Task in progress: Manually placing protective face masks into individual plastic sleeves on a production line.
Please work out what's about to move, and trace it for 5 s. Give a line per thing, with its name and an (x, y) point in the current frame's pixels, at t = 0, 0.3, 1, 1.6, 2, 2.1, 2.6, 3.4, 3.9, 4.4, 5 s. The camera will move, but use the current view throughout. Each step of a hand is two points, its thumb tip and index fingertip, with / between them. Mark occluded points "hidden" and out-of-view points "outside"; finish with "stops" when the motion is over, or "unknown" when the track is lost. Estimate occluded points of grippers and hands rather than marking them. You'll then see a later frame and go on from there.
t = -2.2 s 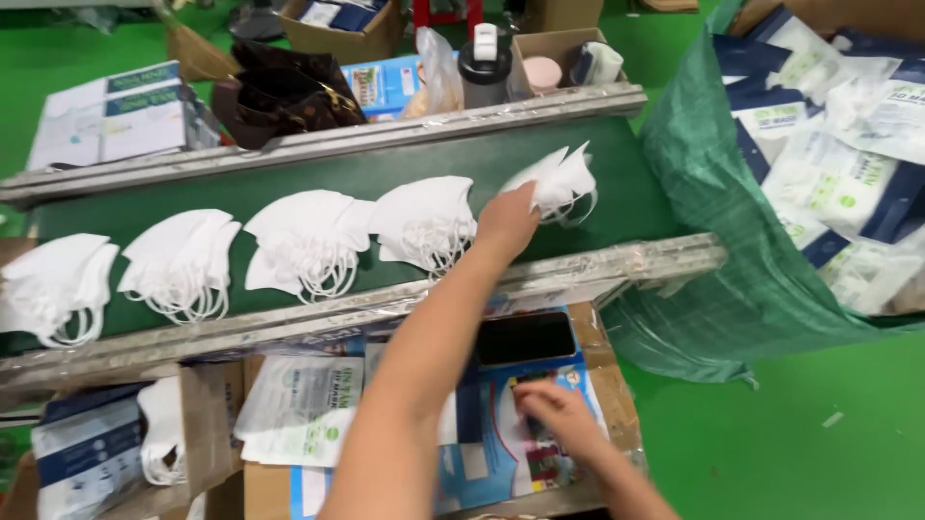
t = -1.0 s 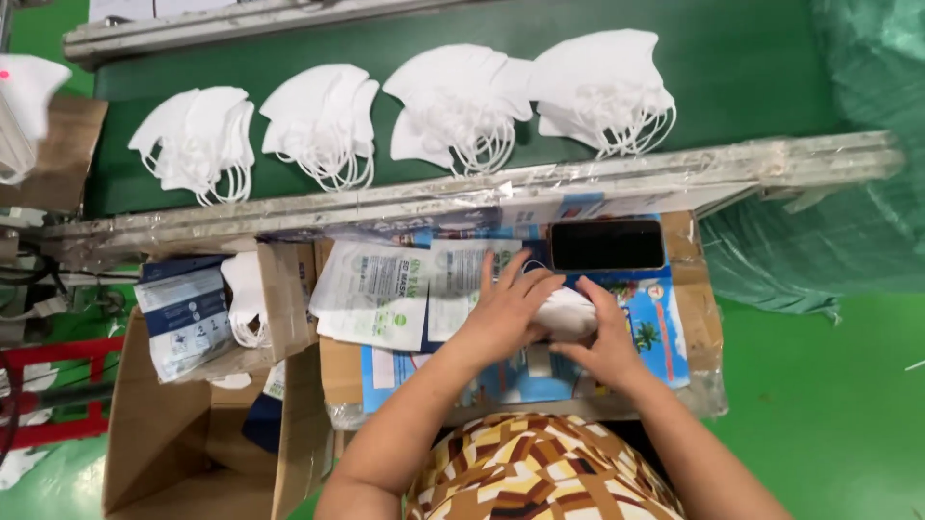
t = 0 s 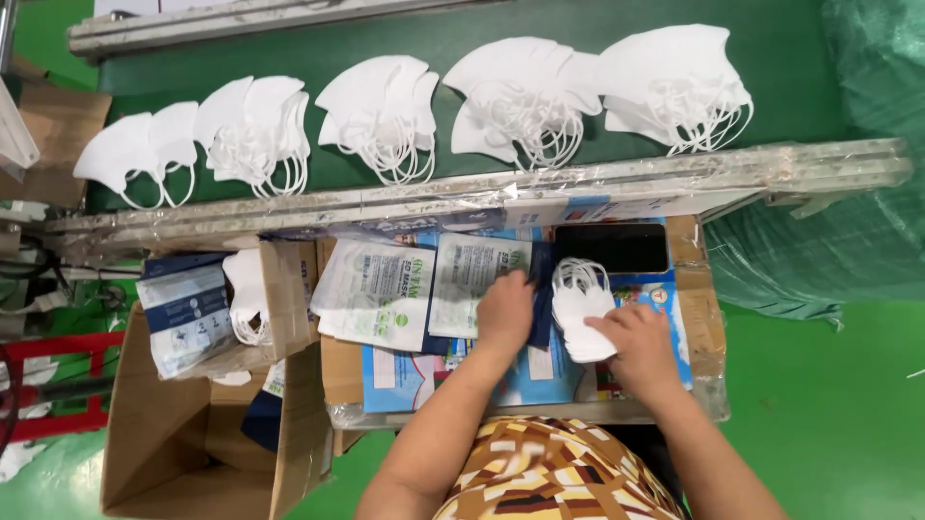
stack of white face masks: (582, 313) (555, 312) (558, 312) hidden hidden hidden hidden hidden hidden hidden hidden
stack of white face masks: (672, 84) (672, 84) (672, 84) (672, 84) (672, 84) (672, 84) (833, 122) (615, 336) (623, 345) (618, 329) (608, 326)
white and navy plastic mask sleeve: (488, 286) (506, 277) (523, 342) (547, 353) outside hidden hidden hidden hidden hidden hidden
white and navy plastic mask sleeve: hidden hidden (534, 295) (534, 295) (534, 295) (534, 295) (534, 295) (534, 295) (534, 295) (506, 287) (543, 297)
left hand: (530, 289)/(523, 285) (538, 314)/(529, 300) (527, 293)/(525, 291) (564, 320)/(563, 311) (620, 195)/(610, 145) (674, 152)/(659, 93) (647, 179)/(653, 148) (574, 331)/(590, 297) (550, 315)/(556, 272) (530, 293)/(527, 281) (562, 331)/(553, 327)
right hand: (607, 344)/(593, 315) (559, 326)/(562, 303) (562, 341)/(552, 328) (567, 323)/(566, 318) (856, 266)/(853, 251) (843, 253)/(839, 233) (695, 285)/(703, 242) (583, 344)/(610, 301) (642, 351)/(632, 337) (625, 359)/(614, 330) (589, 312)/(590, 306)

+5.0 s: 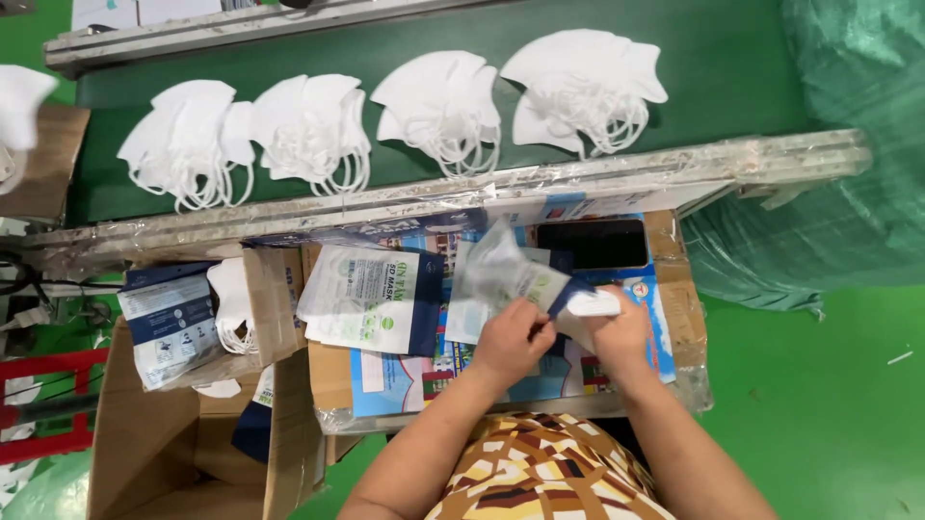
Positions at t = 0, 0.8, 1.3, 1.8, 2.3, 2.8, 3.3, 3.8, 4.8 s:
stack of white face masks: (582, 90) (582, 90) (582, 90) (582, 90) (720, 86) (579, 318) (666, 348) (572, 325) hidden
white and navy plastic mask sleeve: (517, 280) (524, 334) (550, 353) outside outside hidden hidden hidden hidden
white and navy plastic mask sleeve: (477, 300) (477, 300) (477, 300) (477, 300) (477, 300) (477, 300) (477, 300) (463, 291) (415, 398)
left hand: (549, 321)/(540, 317) (557, 316)/(558, 314) (560, 321)/(555, 314) (627, 148)/(607, 89) (608, 147)/(612, 121) (552, 344)/(570, 268) (536, 310)/(536, 271) (520, 299)/(514, 291) (552, 317)/(546, 314)
right hand: (576, 302)/(577, 296) (545, 366)/(540, 353) (575, 325)/(569, 315) (821, 243)/(796, 220) (691, 279)/(683, 245) (580, 343)/(595, 296) (682, 332)/(669, 323) (595, 354)/(590, 335) (574, 349)/(562, 344)

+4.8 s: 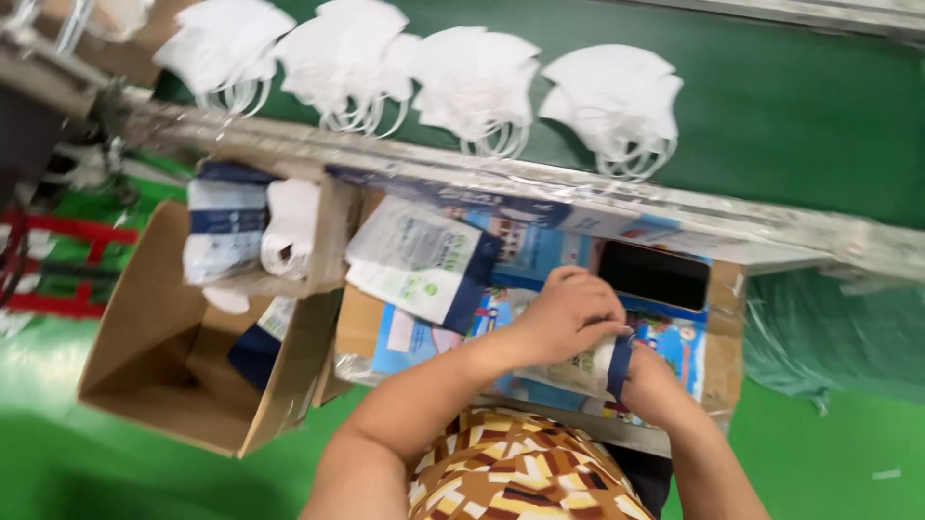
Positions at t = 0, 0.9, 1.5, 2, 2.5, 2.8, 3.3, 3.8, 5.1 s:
stack of white face masks: (613, 104) (613, 104) (847, 174) (577, 318) (575, 334) (654, 425) (539, 359) (589, 321) hidden
white and navy plastic mask sleeve: (571, 354) (624, 357) hidden hidden hidden hidden hidden hidden hidden
white and navy plastic mask sleeve: (423, 261) (423, 261) (423, 261) (423, 261) (423, 261) (425, 261) (433, 265) (517, 288) (600, 337)
left hand: (624, 327)/(615, 322) (632, 306)/(631, 294) (788, 191)/(811, 150) (545, 342)/(570, 270) (574, 351)/(601, 287) (485, 291)/(487, 268) (488, 280)/(479, 282) (562, 325)/(559, 319) (584, 291)/(581, 275)
right hand: (609, 367)/(598, 358) (663, 344)/(659, 335) (753, 347)/(760, 320) (579, 344)/(603, 296) (560, 350)/(567, 317) (629, 379)/(624, 368) (560, 363)/(558, 339) (569, 339)/(567, 332) (671, 344)/(671, 329)

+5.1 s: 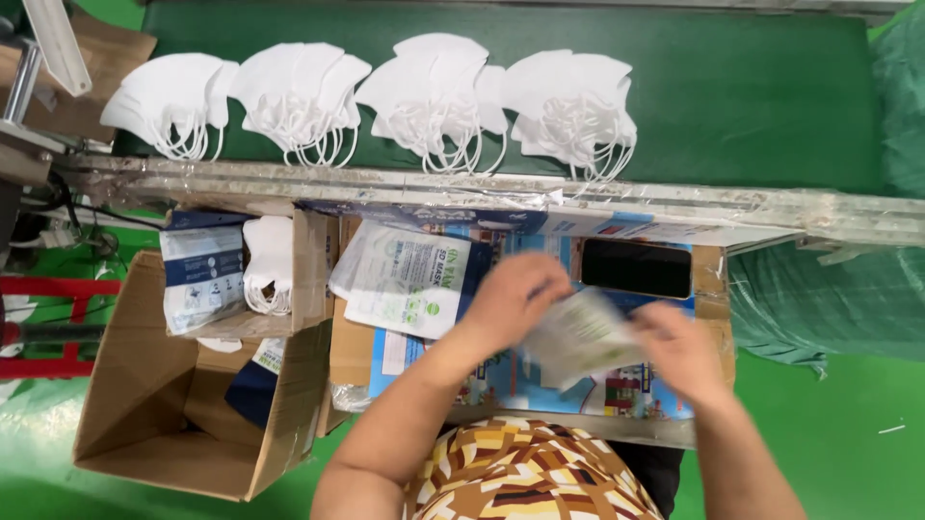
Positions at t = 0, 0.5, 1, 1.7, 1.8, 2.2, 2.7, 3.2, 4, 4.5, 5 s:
stack of white face masks: (569, 108) (581, 87) (557, 313) (547, 343) (553, 339) (592, 334) (532, 328) (548, 334) hidden hidden hidden
stack of white face masks: (434, 98) (434, 98) (434, 98) (434, 98) (434, 98) (434, 98) (434, 98) (434, 98) (434, 98) (434, 98) (574, 68)
white and navy plastic mask sleeve: (415, 282) (415, 282) (415, 282) (415, 282) (415, 282) (413, 279) (457, 292) (502, 335) (532, 372) (655, 272) outside
left hand: (562, 291)/(558, 276) (579, 136)/(578, 95) (524, 339)/(509, 252) (533, 350)/(547, 296) (529, 351)/(537, 300) (469, 293)/(464, 278) (516, 319)/(502, 315) (521, 297)/(520, 281) (547, 329)/(546, 319) (545, 254)/(541, 232) (567, 117)/(572, 80)
right hand: (656, 332)/(655, 316) (742, 306)/(729, 288) (568, 339)/(586, 298) (545, 349)/(539, 324) (555, 352)/(543, 327) (612, 337)/(605, 323) (541, 330)/(549, 313) (536, 358)/(534, 341) (560, 341)/(564, 320) (722, 309)/(718, 308) (681, 299)/(668, 286)

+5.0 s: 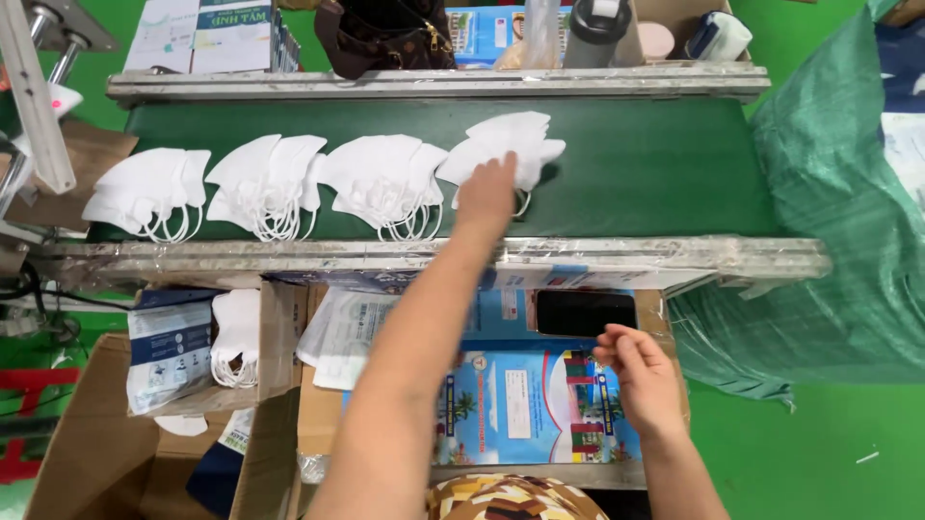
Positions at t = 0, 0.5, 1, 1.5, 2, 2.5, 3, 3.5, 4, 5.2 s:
stack of white face masks: (500, 153) (527, 335) (533, 360) (535, 355) (532, 382) (501, 361) (522, 354) (512, 401) hidden hidden
stack of white face masks: (383, 181) (383, 181) (383, 181) (383, 181) (383, 181) (383, 181) (383, 181) (383, 181) (383, 181) (508, 163)
white and navy plastic mask sleeve: (805, 242) outside outside outside hidden hidden hidden hidden hidden hidden
white and navy plastic mask sleeve: (354, 338) (354, 338) (354, 338) (354, 338) (354, 338) (379, 340) (445, 340) (480, 407) (476, 380) hidden
left hand: (508, 190)/(509, 160) (479, 353)/(484, 323) unknown
right hand: (631, 339)/(619, 328) (531, 351)/(544, 313) (524, 372)/(522, 344) (507, 381)/(527, 327) (561, 392)/(557, 382) (540, 386)/(526, 357) (521, 362)/(524, 352) (531, 421)/(515, 405) (516, 403)/(509, 382) (641, 335)/(630, 324)

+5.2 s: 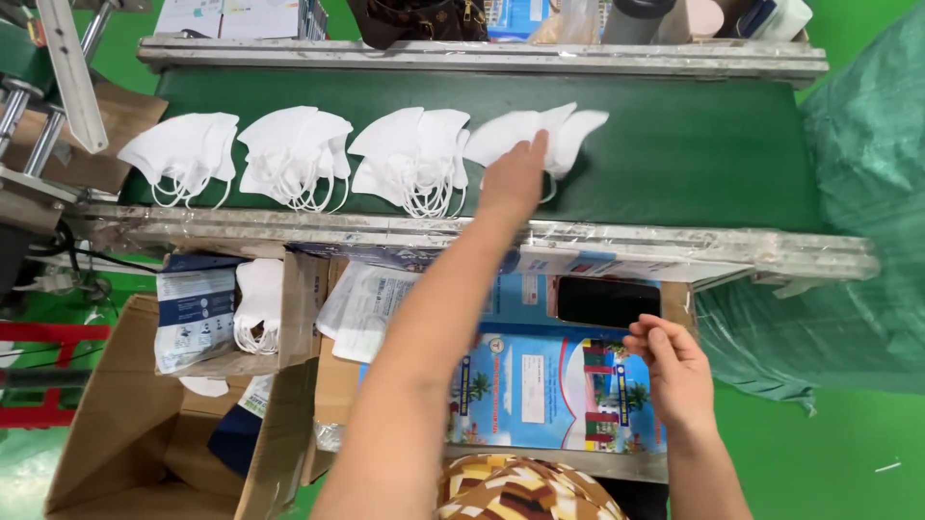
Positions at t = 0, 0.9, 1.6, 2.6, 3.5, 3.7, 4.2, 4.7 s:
stack of white face masks: (535, 140) (510, 361) (603, 437) (527, 353) hidden hidden hidden hidden
white and navy plastic mask sleeve: (376, 311) (376, 311) (400, 309) (452, 343) (471, 384) (507, 400) (530, 417) hidden
left hand: (538, 175)/(542, 140) (498, 380)/(511, 343) (461, 332)/(455, 308) (492, 355)/(483, 354) (474, 341)/(471, 339) (466, 335)/(464, 328) (488, 363)/(486, 351) (519, 241)/(497, 194)
right hand: (660, 331)/(649, 319) (524, 391)/(540, 330) (549, 391)/(551, 377) (506, 357)/(509, 342) (501, 397)/(504, 390) (510, 391)/(507, 370) (516, 385)/(525, 380) (796, 328)/(788, 303)

